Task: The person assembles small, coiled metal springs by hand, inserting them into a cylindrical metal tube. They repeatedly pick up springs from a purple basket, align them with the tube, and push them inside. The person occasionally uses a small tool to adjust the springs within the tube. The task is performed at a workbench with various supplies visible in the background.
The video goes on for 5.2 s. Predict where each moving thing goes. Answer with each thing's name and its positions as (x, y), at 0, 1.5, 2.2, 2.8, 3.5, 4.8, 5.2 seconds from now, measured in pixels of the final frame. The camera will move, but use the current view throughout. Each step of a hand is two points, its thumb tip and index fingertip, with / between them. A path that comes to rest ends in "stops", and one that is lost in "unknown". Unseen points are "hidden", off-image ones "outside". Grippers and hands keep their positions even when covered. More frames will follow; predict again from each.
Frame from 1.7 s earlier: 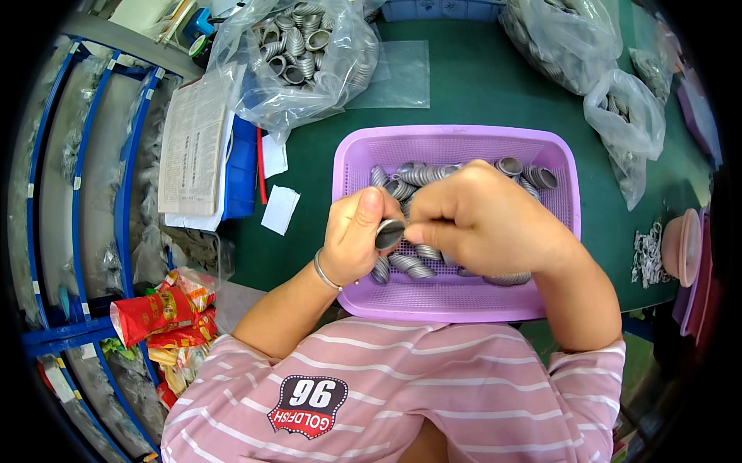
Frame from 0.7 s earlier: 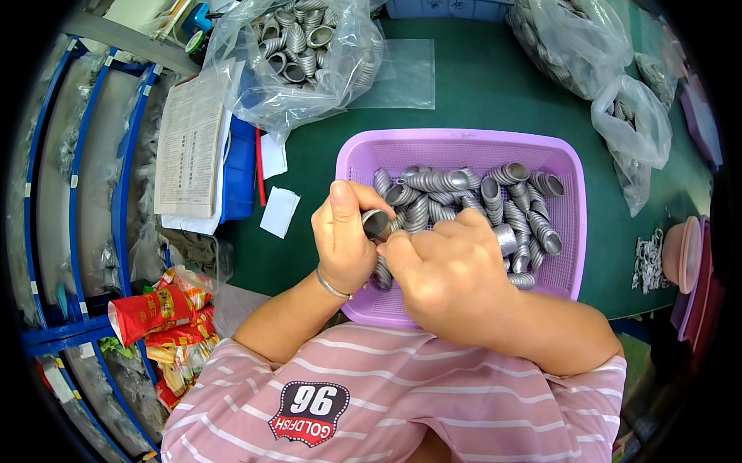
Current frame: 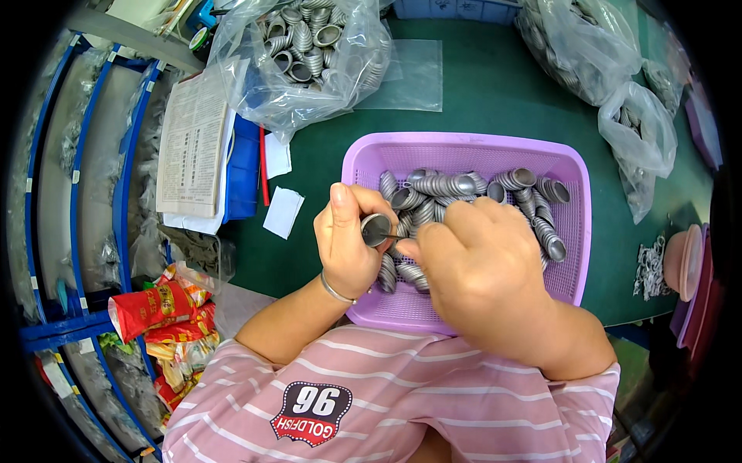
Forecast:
ribbed gray metal coil: (376, 229) (392, 233) (387, 231) (387, 240) (391, 242) (372, 221) (375, 231)
left hand: (323, 187)/(386, 220) (353, 187)/(397, 226) (345, 185)/(390, 212) (355, 185)/(392, 230) (363, 188)/(396, 231) (323, 179)/(372, 205) (327, 189)/(377, 211)
right hand: (417, 249)/(441, 257) (409, 244)/(428, 245) (417, 267)/(429, 271) (415, 254)/(434, 256) (420, 261)/(435, 256) (424, 254)/(435, 249) (411, 254)/(441, 259)

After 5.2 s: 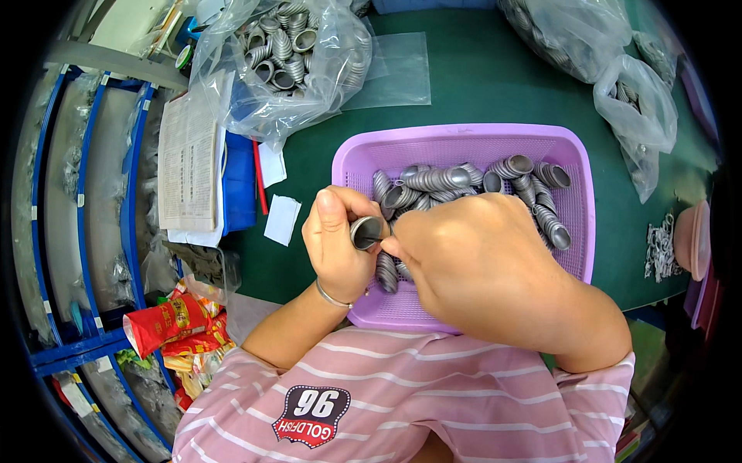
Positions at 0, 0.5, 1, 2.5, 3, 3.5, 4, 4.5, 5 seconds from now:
left hand: (314, 195)/(369, 212) (316, 191)/(362, 216) (316, 179)/(364, 215) (320, 183)/(368, 221) (312, 177)/(358, 206) (316, 185)/(365, 217) (316, 177)/(363, 207) stops
right hand: (404, 254)/(435, 258) (395, 248)/(399, 245) (380, 242)/(381, 225) (397, 260)/(420, 255) (384, 248)/(408, 254) (393, 249)/(421, 261) (394, 243)/(404, 246) (383, 239)/(395, 235) (394, 234)/(399, 235)

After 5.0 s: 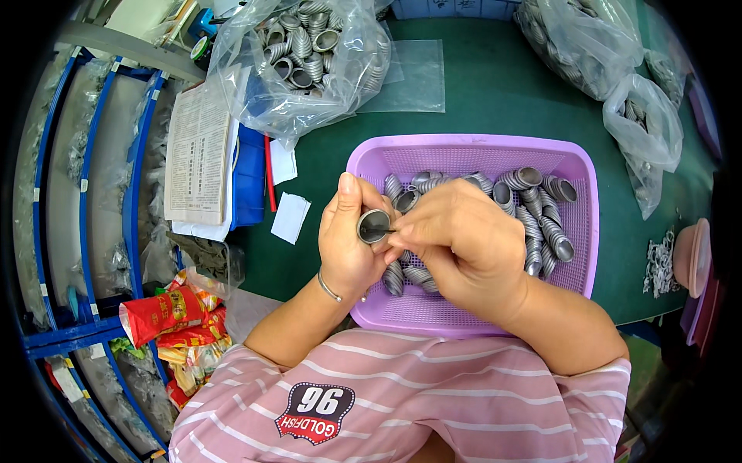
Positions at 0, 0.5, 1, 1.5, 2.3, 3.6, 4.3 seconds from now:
thin metal hand tool: (387, 231) (383, 235) (388, 235) (418, 225) (398, 259) (472, 106) (297, 211)
smooth metal cylinder: (509, 247) (509, 247) (509, 247) (509, 247) (509, 247) (509, 247) (488, 253)
left hand: (335, 174)/(378, 212) (334, 178)/(374, 218) (347, 172)/(382, 215) (350, 174)/(385, 221) (344, 171)/(374, 214) (405, 193)/(401, 172) (287, 225)/(282, 224)
right hand: (407, 238)/(413, 238) (399, 236)/(418, 238) (405, 237)/(423, 238) (401, 226)/(426, 221) (410, 263)/(437, 264) (464, 38)/(441, 49) (513, 271)/(503, 241)

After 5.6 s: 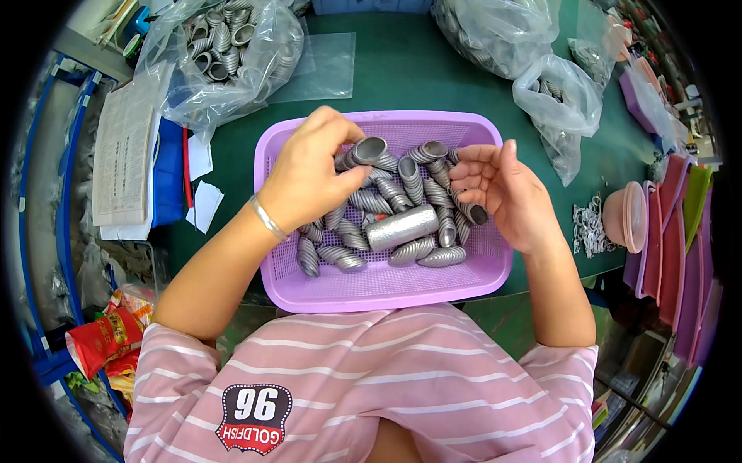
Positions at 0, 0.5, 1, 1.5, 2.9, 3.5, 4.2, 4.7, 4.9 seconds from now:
smooth metal cylinder: (401, 228) (401, 228) (401, 228) hidden (393, 235) (439, 203) (544, 175) (399, 190) (554, 157)
ribbed gray metal coil: (363, 154) (342, 178) (357, 198) (361, 224) hidden hidden hidden hidden hidden
ribbed gray metal coil: hidden hidden hidden hidden hidden (347, 182) (352, 159) (338, 150) (331, 149)
left hand: (361, 169)/(360, 144) (337, 190)/(329, 166) (349, 213)/(340, 187) (372, 250)/(341, 213) (320, 190)/(323, 169) (330, 192)/(332, 179) (330, 167)/(323, 160) (322, 151)/(310, 147) (316, 153)/(307, 149)
right hand: (499, 141)/(461, 154) (399, 255)/(394, 220) (373, 226)/(375, 180) (361, 265)/(369, 224) (404, 254)/(415, 223) (440, 209)/(443, 208) (449, 230)/(507, 142) (414, 223)/(420, 154) (446, 208)/(502, 124)

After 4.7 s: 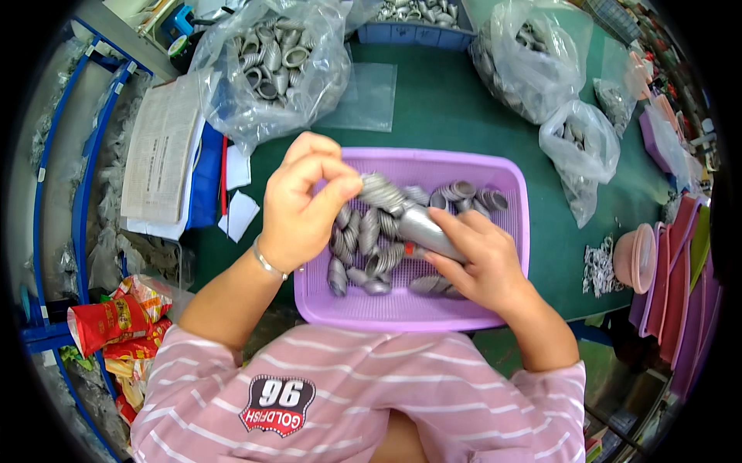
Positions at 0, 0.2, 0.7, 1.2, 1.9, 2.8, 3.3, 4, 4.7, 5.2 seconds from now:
smooth metal cylinder: (431, 234) (566, 219) (530, 205) (530, 194) (521, 193) (513, 198) (457, 223) (445, 227) (440, 231) (446, 200)
ribbed gray metal coil: (380, 193) (375, 192) (400, 280) stops
ribbed gray metal coil: hidden hidden hidden hidden (399, 213) (419, 215) (392, 210) (384, 209) (380, 224) (386, 244)
left hand: (364, 191)/(353, 185) (359, 193)/(350, 188) (355, 224)/(353, 218) (455, 280)/(459, 275) (402, 226)/(405, 207) (399, 229)/(401, 205) (386, 226)/(375, 206) (374, 229)/(373, 199) (362, 217)/(366, 200) (377, 221)/(371, 228)
right hand: (438, 261)/(451, 201) (471, 253)/(525, 185) (522, 210)/(546, 180) (524, 198)/(539, 177) (511, 200)/(531, 177) (499, 207)/(524, 179) (453, 244)/(471, 197) (446, 254)/(460, 201) (439, 255)/(447, 209) (413, 248)/(412, 211)

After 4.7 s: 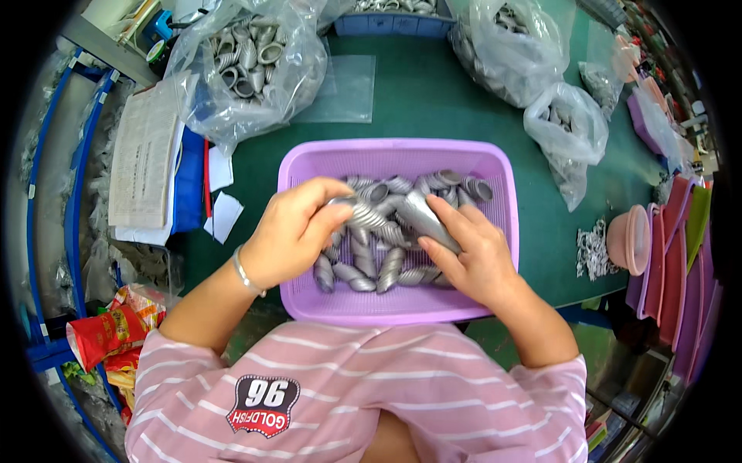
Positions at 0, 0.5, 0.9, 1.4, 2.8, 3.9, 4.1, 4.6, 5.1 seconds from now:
smooth metal cylinder: (427, 220) (431, 188) (439, 192) (432, 189) (436, 205) (436, 207) (436, 207) (444, 200) (541, 213)
ribbed gray metal coil: (364, 215) (372, 236) (389, 228) (410, 217) (459, 197) hidden hidden hidden hidden
ribbed gray metal coil: hidden hidden hidden hidden hidden (342, 224) (310, 181) hidden hidden
ribbed gray metal coil: (419, 275) (419, 275) (419, 275) (419, 275) (419, 275) (421, 263) (541, 214) hidden hidden
left hand: (345, 209)/(349, 192) (361, 213)/(356, 220) (412, 221)/(400, 214) (396, 240)/(389, 228) (352, 214)/(341, 216) (338, 236)/(334, 213) (311, 201)/(298, 167) (355, 259)/(361, 227) (457, 214)/(474, 191)
right hand: (426, 245)/(433, 197) (400, 239)/(397, 201) (409, 235)/(408, 207) (408, 241)/(416, 216) (429, 225)/(450, 192) (429, 270)/(436, 259) (493, 234)/(515, 190) (444, 227)/(457, 182) (533, 223)/(552, 204)

